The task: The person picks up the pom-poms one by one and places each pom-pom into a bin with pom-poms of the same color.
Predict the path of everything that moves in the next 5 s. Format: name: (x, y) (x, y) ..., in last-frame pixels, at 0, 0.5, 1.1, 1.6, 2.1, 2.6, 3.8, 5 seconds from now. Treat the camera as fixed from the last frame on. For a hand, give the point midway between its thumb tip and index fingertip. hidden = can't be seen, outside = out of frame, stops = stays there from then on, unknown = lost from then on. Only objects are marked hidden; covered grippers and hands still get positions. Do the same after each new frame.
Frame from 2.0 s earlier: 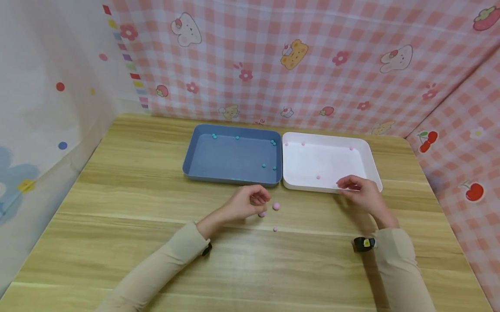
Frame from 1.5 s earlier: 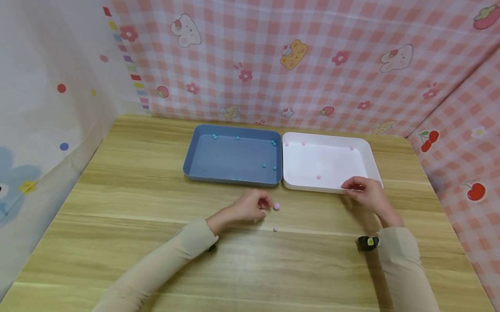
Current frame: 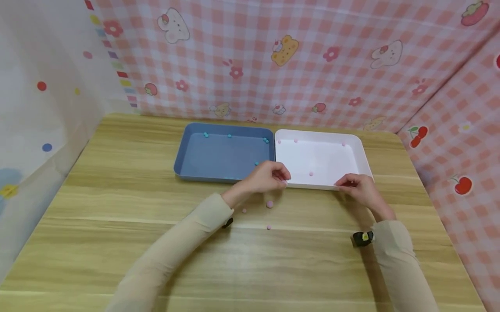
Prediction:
medium pink pom-pom: (286, 182) (301, 166) (303, 166) (299, 182) stops
left hand: (284, 182) (298, 165) (304, 155) (299, 157) (287, 170) (280, 185) (270, 201) (274, 202)

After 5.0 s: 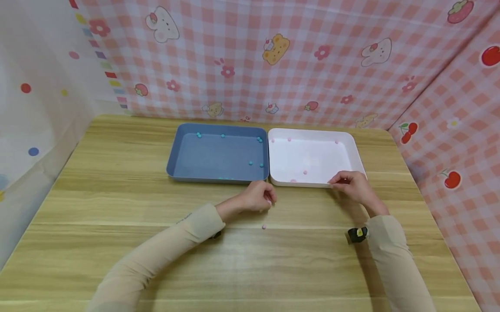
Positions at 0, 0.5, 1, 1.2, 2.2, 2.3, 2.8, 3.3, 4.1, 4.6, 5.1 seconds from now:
large pink pom-pom: (270, 203) (278, 194) (291, 172) (294, 168) (294, 165) (297, 176) (325, 182) stops
left hand: (268, 201) (279, 191) (291, 169) (294, 165) (294, 159) (294, 159) (290, 158) (283, 160) (266, 172) (254, 184) (247, 194)

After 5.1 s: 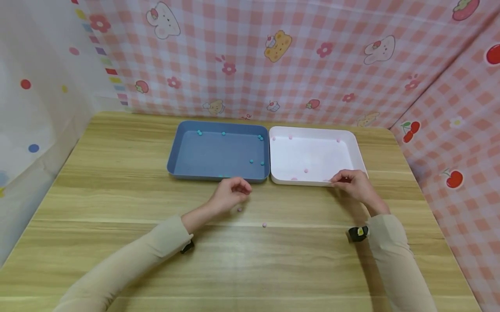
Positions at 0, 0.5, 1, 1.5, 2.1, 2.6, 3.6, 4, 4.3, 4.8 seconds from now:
small pink pom-pom: (239, 209) hidden hidden hidden hidden hidden (295, 164) (300, 160) (301, 157) (297, 176)
left hand: (248, 192) (244, 202) (240, 204) (240, 205) (251, 199) (267, 187) (292, 161) (297, 157) (298, 154) (297, 152)

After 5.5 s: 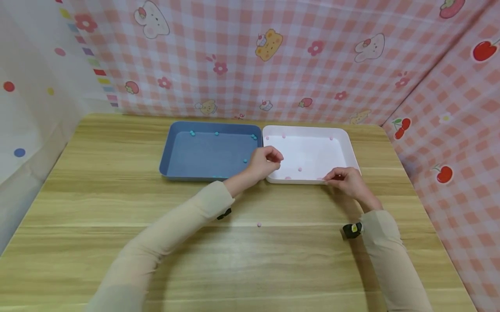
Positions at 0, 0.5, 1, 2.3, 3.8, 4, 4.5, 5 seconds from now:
small pink pom-pom: (259, 224) (259, 224) (259, 224) hidden hidden hidden (311, 133) hidden
left hand: (278, 162) (273, 173) (269, 188) (260, 220) (290, 166) (295, 158) (307, 134) (310, 121)

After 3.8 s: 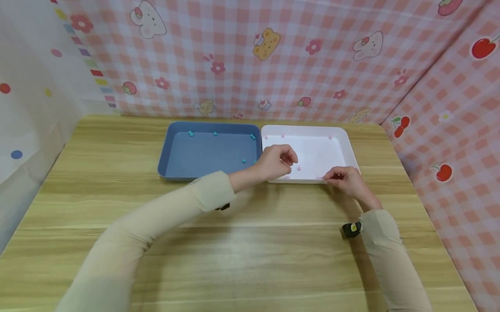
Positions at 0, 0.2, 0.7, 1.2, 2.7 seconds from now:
left hand: (289, 166) (294, 158) (306, 134) (309, 121) unknown

